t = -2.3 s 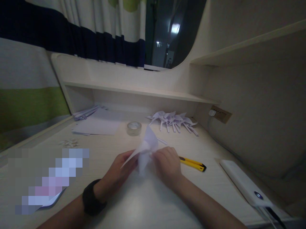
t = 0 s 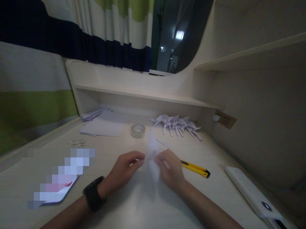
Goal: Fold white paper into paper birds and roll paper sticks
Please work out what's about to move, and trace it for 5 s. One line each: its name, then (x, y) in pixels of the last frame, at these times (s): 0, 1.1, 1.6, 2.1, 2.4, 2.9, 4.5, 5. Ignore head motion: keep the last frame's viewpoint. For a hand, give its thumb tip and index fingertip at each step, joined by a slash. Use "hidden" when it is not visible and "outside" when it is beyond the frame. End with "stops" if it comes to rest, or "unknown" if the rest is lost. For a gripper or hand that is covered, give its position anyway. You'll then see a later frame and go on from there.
white paper pinwheel: (153, 158) (150, 164) (143, 160) (142, 164) (144, 164) (149, 162) (182, 138) (187, 135)
rolled white paper stick: (162, 143) (162, 143) (162, 143) (162, 143) (162, 143) (162, 143) (169, 143) (160, 136)
left hand: (144, 161)/(147, 161) (147, 166)/(145, 169) (147, 165)/(147, 166) (150, 166)/(151, 168) (148, 166)/(148, 167) (146, 163)/(145, 164) (162, 143)/(165, 142) (163, 134)/(165, 134)
right hand: (157, 159)/(156, 162) (154, 163)/(150, 165) (156, 164)/(154, 163) (151, 167)/(149, 163) (154, 166)/(151, 166) (157, 164)/(154, 165) (186, 139)/(184, 142) (190, 138)/(189, 139)

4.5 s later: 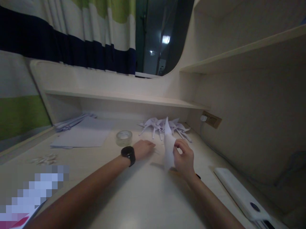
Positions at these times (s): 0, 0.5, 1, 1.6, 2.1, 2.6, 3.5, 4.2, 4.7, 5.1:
white paper pinwheel: (169, 144) (174, 140) (154, 143) (154, 151) (152, 152) (151, 153) (151, 153) (149, 155) (146, 163) (147, 165)
rolled white paper stick: (156, 150) (144, 144) (136, 151) (122, 165) (126, 173) (129, 163) (122, 173) (117, 175) (119, 188) (116, 193)
left hand: (151, 150)/(154, 149) (150, 140)/(152, 140) unknown
right hand: (174, 145)/(172, 148) (178, 143)/(176, 144) (159, 146)/(157, 148) (159, 155)/(156, 157) (157, 156)/(155, 160) (157, 158)/(153, 160) (156, 159)/(151, 159) (155, 162)/(150, 162) (153, 166)/(148, 165) (152, 167)/(148, 166)

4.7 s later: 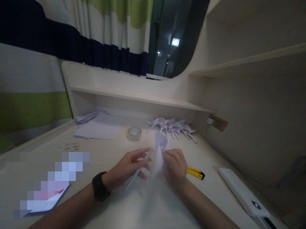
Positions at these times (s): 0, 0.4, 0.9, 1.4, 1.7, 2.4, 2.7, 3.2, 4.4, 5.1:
white paper pinwheel: (158, 155) (159, 156) (160, 158) (156, 159) (156, 159) (154, 163) (153, 161) (160, 155) (152, 141) (151, 141)
rolled white paper stick: (139, 170) (138, 173) (142, 174) (145, 182) (143, 182) (137, 182) (134, 184) (140, 176) (138, 166) (138, 169)
left hand: (149, 161)/(153, 150) (151, 164)/(155, 152) (151, 161)/(154, 153) (149, 158)/(151, 158) (148, 157)/(150, 159) (146, 159)/(151, 160) (147, 157)/(148, 162) (151, 159)/(154, 158) (147, 152)/(147, 158) (148, 158)/(148, 159)
right hand: (164, 158)/(160, 156) (163, 158)/(160, 157) (163, 160)/(161, 160) (162, 161)/(158, 160) (163, 162)/(158, 161) (160, 160)/(159, 164) (158, 161)/(157, 166) (164, 156)/(161, 157) (161, 151)/(160, 144) (156, 162)/(152, 153)

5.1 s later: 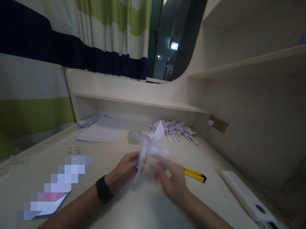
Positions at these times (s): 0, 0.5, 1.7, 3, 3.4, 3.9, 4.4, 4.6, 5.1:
white paper pinwheel: (151, 144) (148, 140) (154, 157) (153, 160) (155, 154) (155, 155) (156, 156) stops
rolled white paper stick: (139, 172) (140, 166) (138, 173) (132, 180) (137, 168) (139, 171) (139, 173) (139, 174) (140, 178)
left hand: (148, 161)/(148, 162) (145, 158)/(147, 159) (146, 149)/(148, 158) (147, 155)/(147, 164) (149, 156)/(150, 153) (150, 157)/(153, 154) (152, 156)/(153, 154) (153, 155)/(153, 152) (150, 157)/(152, 150)
right hand: (155, 164)/(151, 156) (143, 172)/(138, 161) (160, 157)/(154, 161) (158, 160)/(154, 169) (161, 156)/(155, 157) (161, 156)/(155, 155) (160, 156)/(155, 155) (159, 157)/(154, 156) (159, 160)/(153, 156)

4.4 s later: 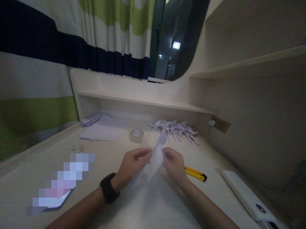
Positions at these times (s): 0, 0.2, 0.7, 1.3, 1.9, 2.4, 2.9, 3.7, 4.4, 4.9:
white paper pinwheel: (157, 155) (156, 155) (156, 156) (155, 159) (155, 154) (161, 147) (151, 133) (146, 129) (152, 123) (160, 122)
rolled white paper stick: (141, 170) (140, 171) (141, 175) (140, 177) (141, 175) (150, 166) (146, 156) (145, 150) (153, 140) (159, 130)
left hand: (153, 154)/(154, 152) (154, 153)/(154, 151) (152, 155)/(153, 148) (151, 155)/(154, 153) (150, 154)/(153, 150) (150, 161)/(154, 157) (148, 155)/(149, 151) (146, 153)/(148, 151) (155, 142)/(156, 143) (147, 158)/(147, 149)
right hand: (161, 154)/(156, 154) (160, 156)/(155, 155) (160, 159)/(154, 155) (161, 159)/(155, 158) (158, 158)/(156, 159) (162, 146)/(161, 149) (157, 156)/(158, 142) (163, 152)/(159, 149) (152, 147)/(152, 150) (160, 137)/(160, 136)

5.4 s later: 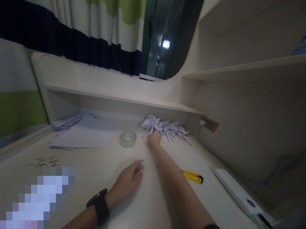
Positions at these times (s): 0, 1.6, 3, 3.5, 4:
white paper sheet: (84, 134) (84, 134) hidden (89, 130) (90, 133)
left hand: (140, 173)/(143, 162) (139, 177)/(146, 174) unknown

